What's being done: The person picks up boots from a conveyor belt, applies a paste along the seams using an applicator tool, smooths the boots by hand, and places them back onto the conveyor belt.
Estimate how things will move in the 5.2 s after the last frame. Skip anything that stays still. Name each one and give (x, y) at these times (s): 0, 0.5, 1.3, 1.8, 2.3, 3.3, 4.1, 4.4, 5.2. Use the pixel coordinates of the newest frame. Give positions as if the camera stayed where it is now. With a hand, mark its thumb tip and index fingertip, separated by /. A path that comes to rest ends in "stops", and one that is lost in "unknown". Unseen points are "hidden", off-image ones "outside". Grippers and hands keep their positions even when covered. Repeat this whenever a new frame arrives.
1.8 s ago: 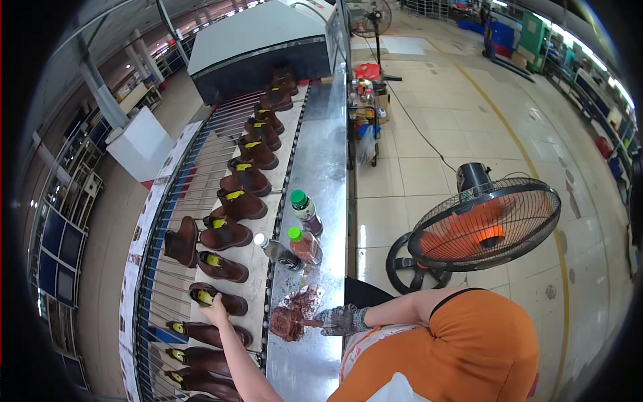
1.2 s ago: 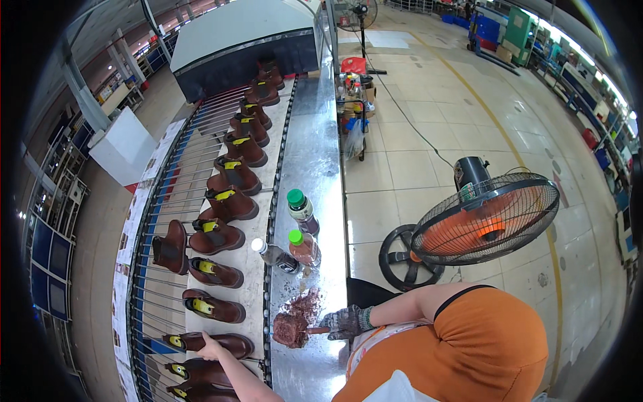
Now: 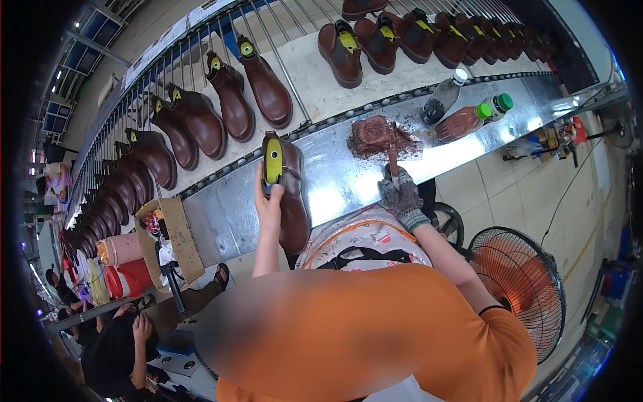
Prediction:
brown leather ankle boot: (286, 191) (286, 189) (292, 189) (293, 190) (278, 185) (258, 179) (258, 176) (262, 171) (278, 168)
syringe applicator with brown paste: (394, 169) (387, 169) (395, 166) (365, 180) (361, 182) (308, 192) (339, 203) (349, 202) (366, 184)
left hand: (280, 182)/(265, 164) (256, 117)/(284, 144) (234, 188)/(278, 200) (239, 190)/(280, 200) unknown
right hand: (383, 183)/(390, 171) (387, 184)/(390, 164) (396, 184)/(397, 175) (394, 212)/(363, 188) (388, 214)/(358, 187) (333, 202)/(312, 194) (351, 216)/(340, 203) (363, 205)/(350, 201) (403, 161)/(363, 176)

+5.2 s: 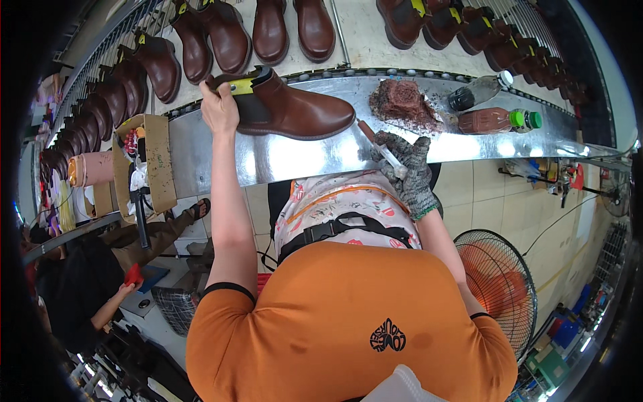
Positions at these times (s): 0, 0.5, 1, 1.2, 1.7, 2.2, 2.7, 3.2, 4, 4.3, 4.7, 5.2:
brown leather ankle boot: (286, 107) (300, 130) (320, 140) (321, 139) (327, 129) (325, 120) (336, 90) (355, 0) (363, 9) stops
brown leather ankle boot: (314, 26) (314, 26) (314, 26) (314, 26) (314, 26) (314, 26) (314, 26) (314, 26) (317, 12) (315, 21) (307, 92) (307, 125)
syringe applicator with brown paste: (381, 147) (374, 137) (376, 157) (383, 173) (398, 190) (405, 196) (424, 146) (405, 142) (405, 151) (404, 147) stops
left hand: (224, 79)/(206, 78) (270, 151)/(236, 141) (308, 174)/(292, 153) (313, 171)/(296, 153) (312, 147)/(312, 145) (299, 133)/(322, 136) (333, 103)/(330, 95) (369, 5)/(352, 6) (329, 12)/(294, 5) (326, 20)/(294, 10) (315, 93)/(292, 73) (264, 74)/(280, 65)
right hand: (425, 135)/(379, 137) (391, 137)/(370, 131) (380, 171)/(375, 153) (387, 188)/(382, 171) (412, 218)/(399, 196) (423, 220)/(409, 199) (411, 153)/(423, 131) (388, 150)/(395, 139) (389, 157)/(395, 142) (387, 156)/(392, 142) (387, 152)/(394, 139) (391, 155)/(398, 139)

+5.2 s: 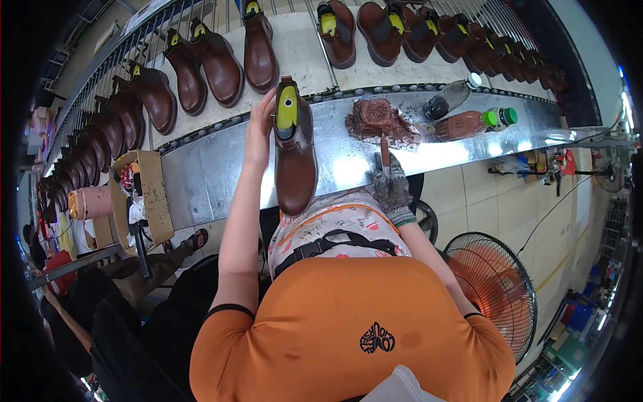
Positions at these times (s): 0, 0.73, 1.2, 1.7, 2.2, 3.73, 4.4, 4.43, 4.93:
brown leather ankle boot: (294, 149) (289, 153) (293, 162) (296, 165) (282, 161) (265, 129) (270, 143) (272, 144) (287, 154)
syringe applicator with brown paste: (386, 161) (386, 152) (387, 159) (377, 164) (373, 159) (349, 167) (360, 152) (360, 153) (340, 152)
left hand: (252, 104)/(266, 94) (200, 140)/(267, 150) (205, 172)/(277, 172) (207, 180)/(281, 176) (194, 166)/(268, 167) (187, 101)/(215, 92) (231, 134)/(212, 135) (236, 140)/(215, 141) (268, 182)/(253, 176)
right hand: (377, 169)/(383, 153) (385, 168)/(391, 155) (402, 196)/(389, 163) (396, 200)/(375, 171) (405, 200)/(377, 164) (385, 145)/(346, 158) (398, 140)/(359, 148) (397, 140)/(359, 147) (349, 169)/(337, 149)

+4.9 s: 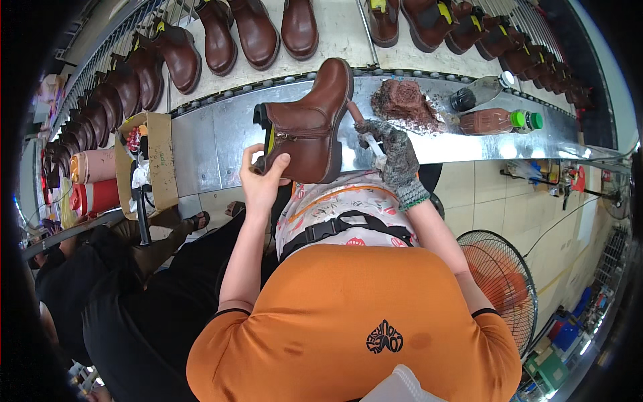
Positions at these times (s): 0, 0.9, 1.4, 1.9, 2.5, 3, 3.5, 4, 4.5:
brown leather ankle boot: (309, 127) (325, 125) (323, 115) (320, 104) (342, 13) (357, 14) stops
brown leather ankle boot: (299, 26) (299, 26) (299, 26) (299, 26) (299, 26) (299, 26) (299, 26) (254, 28) (247, 161)
syringe applicator with brown paste: (366, 131) (392, 176) (394, 183) (425, 155) (408, 144) (411, 148) (416, 146) (412, 130) (413, 138)
left hand: (287, 154)/(270, 147) (321, 157)/(303, 144) (299, 131)/(308, 130) (292, 118)/(296, 112) (357, 12)/(335, 7) (319, 11)/outside (338, 35)/(296, 14) (321, 42)/(286, 31) (320, 148)/(283, 117)
right hand: (373, 150)/(363, 128) (402, 192)/(392, 176) (403, 211)/(394, 190) (414, 177)/(424, 145) (393, 150)/(394, 143) (396, 151)/(397, 147) (413, 152)/(409, 151) (393, 138)/(385, 135) (324, 132)/(324, 123)

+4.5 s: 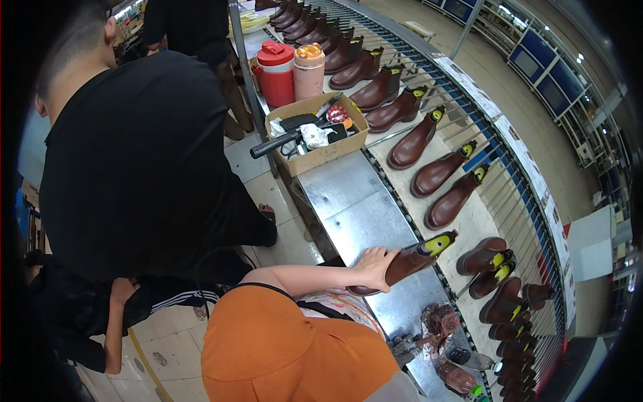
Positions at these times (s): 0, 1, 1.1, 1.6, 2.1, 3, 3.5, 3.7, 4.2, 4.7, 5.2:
brown leather ankle boot: (404, 263) (410, 271) (410, 270) (448, 286) (459, 299) (458, 294) (444, 263) (442, 258) (438, 252) (426, 245) (420, 240)
syringe applicator with brown paste: (422, 343) (412, 331) (409, 331) (418, 334) (443, 336) (450, 325) (445, 295) (441, 291) (431, 288) (414, 292) (403, 310)
left hand: (387, 287)/(399, 250) (458, 230)/(450, 252) (457, 230)/(447, 253) (451, 232)/(432, 261) (450, 261)/(427, 281) (449, 254)/(428, 276) (448, 206)/(435, 238) (445, 199)/(434, 230) (438, 189)/(431, 221) (425, 176)/(420, 205) (422, 171)/(424, 198)
right hand: (396, 283)/(402, 280) (401, 329)/(421, 330) (399, 330)/(418, 330) (408, 338)/(416, 337) (423, 353)/(442, 339) (430, 347)/(446, 327) (439, 317)/(440, 297) (436, 311)/(436, 293) (426, 308)/(426, 290) (413, 305)/(413, 291) (397, 318)/(403, 307)

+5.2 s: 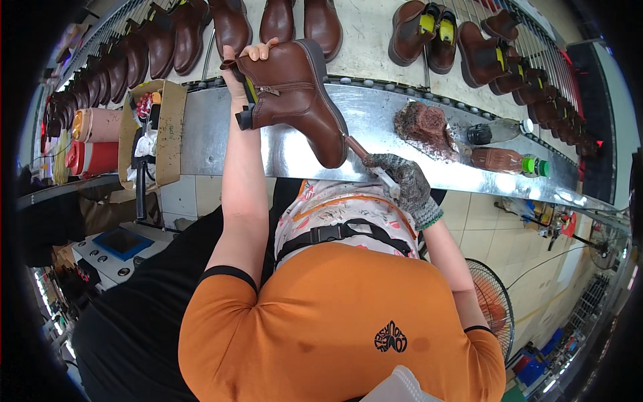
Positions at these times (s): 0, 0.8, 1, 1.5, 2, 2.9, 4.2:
brown leather ankle boot: (291, 97) (312, 92) (315, 100) (323, 124) (341, 141) (362, 134) (375, 20)
syringe applicator with brown paste: (371, 164) (392, 161) (398, 157) (401, 151) (397, 158) (419, 203) (417, 164)
left hand: (224, 47)/(253, 60) (269, 37)/(263, 40) (270, 54)/(249, 51) (295, 120)/(258, 111) (325, 170)/(309, 149) (352, 146)/(351, 150) (385, 24)/(368, 24)
right hand: (374, 177)/(369, 161) (440, 154)/(395, 149) (444, 151)/(402, 147) (429, 147)/(399, 144) (404, 172)/(396, 154) (420, 228)/(422, 204) (404, 168)/(413, 157)

